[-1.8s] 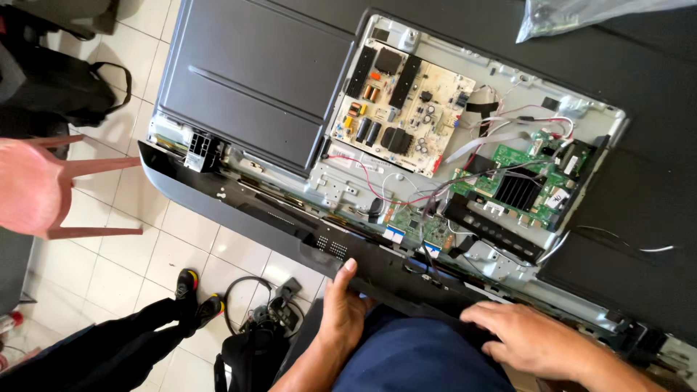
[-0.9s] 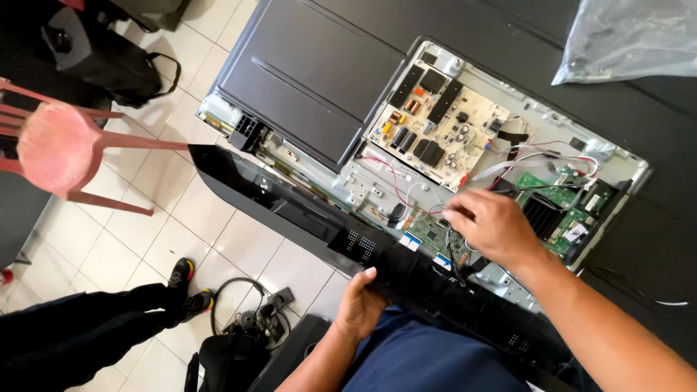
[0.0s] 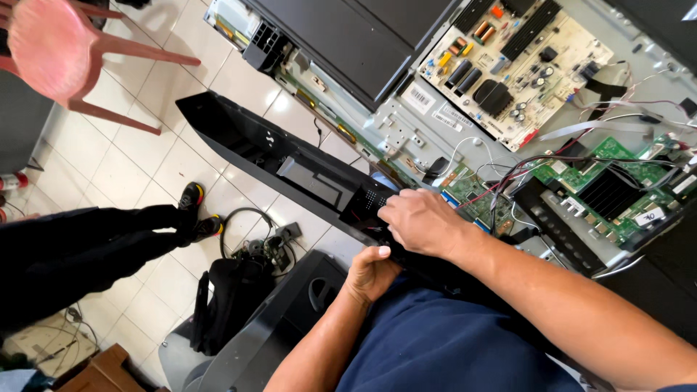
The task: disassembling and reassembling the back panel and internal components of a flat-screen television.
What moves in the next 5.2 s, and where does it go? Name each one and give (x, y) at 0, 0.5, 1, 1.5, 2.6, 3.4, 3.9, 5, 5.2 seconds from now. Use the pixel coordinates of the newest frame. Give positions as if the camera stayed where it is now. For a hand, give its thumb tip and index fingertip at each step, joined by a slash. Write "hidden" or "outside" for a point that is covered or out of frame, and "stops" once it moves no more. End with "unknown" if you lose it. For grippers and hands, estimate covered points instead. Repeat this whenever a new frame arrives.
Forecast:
long black plastic TV speaker cover: (457, 278) (469, 276) (498, 257) (501, 251) (494, 246) (498, 245) (497, 239) stops
red and black speaker wire: (463, 206) (474, 211) (480, 223) (484, 221) (477, 220) (474, 223) (474, 223) (465, 224) (466, 224)
left hand: (388, 252)/(397, 223) (402, 247)/(409, 215) (398, 238)/(395, 250) (386, 214)/(382, 212) (381, 226)/(382, 224) (380, 225)/(387, 222) (376, 224)/(388, 224) (377, 227)/(379, 217) (378, 228)/(379, 216)
right hand: (386, 218)/(394, 217) (399, 224)/(398, 220) (414, 223)/(412, 217) (414, 222)/(405, 215) (399, 224)/(398, 219) (395, 218)/(397, 224) stops

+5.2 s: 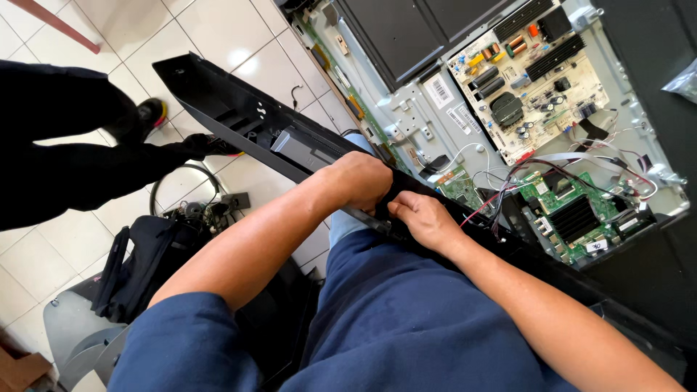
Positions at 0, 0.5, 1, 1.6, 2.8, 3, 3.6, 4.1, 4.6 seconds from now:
long black plastic TV speaker cover: (479, 242) (480, 242) (479, 242) (480, 246) (479, 258) (467, 267) (448, 270) (435, 257) (437, 253)
red and black speaker wire: (466, 220) (466, 221) (464, 221) (465, 224) (492, 197) stops
left hand: (370, 209)/(373, 197) (373, 209)/(372, 202) (372, 210)/(373, 204) (373, 209)/(373, 205) (381, 202)/(383, 199) (395, 186)/(392, 187) (361, 193)/(358, 172) (364, 197)/(362, 169) (370, 197)/(360, 175)
right hand: (391, 207)/(388, 212) (389, 206)/(387, 212) (388, 206)/(387, 211) (387, 206)/(387, 212) (516, 337)/(518, 326) (515, 344)/(519, 343) (480, 375)/(478, 344) (442, 347)/(469, 322) (459, 333)/(474, 312)

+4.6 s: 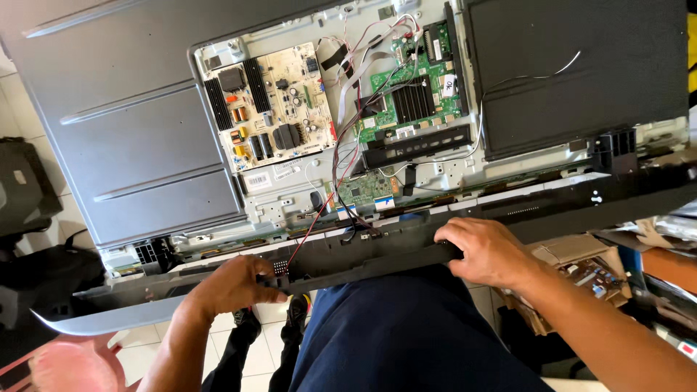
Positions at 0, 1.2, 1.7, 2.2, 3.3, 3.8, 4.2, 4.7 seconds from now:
long black plastic TV speaker cover: (365, 253) (442, 199) (436, 161) (448, 93) (376, 247) (358, 227) (367, 214) (379, 200)
white and black speaker wire: (482, 103) (482, 103) (482, 103) (482, 103) (570, 149) (567, 132) (489, 134) (501, 132)
right hand: (452, 260)/(439, 238) (479, 204)/(458, 193) (562, 187)/(539, 178) (575, 159)/(570, 154) outside outside (554, 167)/(545, 161) (511, 177)/(502, 173)

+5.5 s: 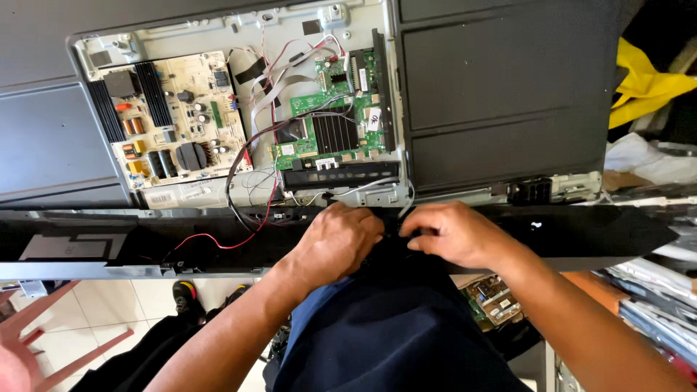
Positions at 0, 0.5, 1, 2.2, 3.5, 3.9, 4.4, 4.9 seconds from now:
long black plastic TV speaker cover: (289, 237) (286, 243) (281, 252) (288, 253) (290, 243) (288, 240) (291, 247) (291, 247)
white and black speaker wire: (407, 194) (387, 205) (373, 214) (382, 215) stops
left hand: (387, 240)/(377, 240) (364, 238)/(362, 234) (348, 251)/(347, 244) (359, 263)/(356, 260) (370, 251)/(374, 245) (370, 248)/(374, 237) (369, 244)/(374, 240) (368, 242)/(370, 241)
right hand: (405, 243)/(400, 233) (388, 253)/(386, 255) (371, 265)/(365, 263) (378, 267)/(383, 263) (383, 267)/(388, 264) (377, 271)/(381, 263) (385, 265)/(386, 259) (376, 274)/(379, 263)

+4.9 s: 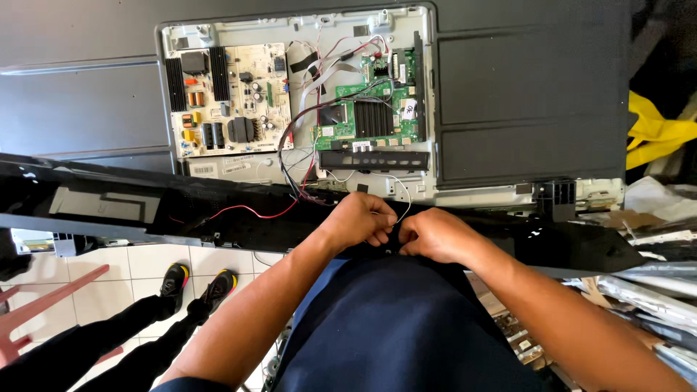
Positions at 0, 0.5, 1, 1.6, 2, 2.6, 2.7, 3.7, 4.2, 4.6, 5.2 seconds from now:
left hand: (393, 219)/(395, 220) (394, 230)/(399, 228) (404, 231)/(410, 230) (405, 229)/(409, 228) (407, 234)/(409, 229) (405, 237)/(410, 231) (404, 235)/(409, 229) (403, 222)/(406, 224) (402, 229)/(405, 224) (398, 230)/(404, 222) (398, 232)/(406, 228)
right hand: (400, 250)/(402, 242) (413, 240)/(413, 239) (416, 240)/(416, 240) (413, 246)/(413, 239) (410, 244)/(412, 238) (414, 250)/(414, 230) (413, 248)/(415, 230) (413, 249)/(412, 235) stops

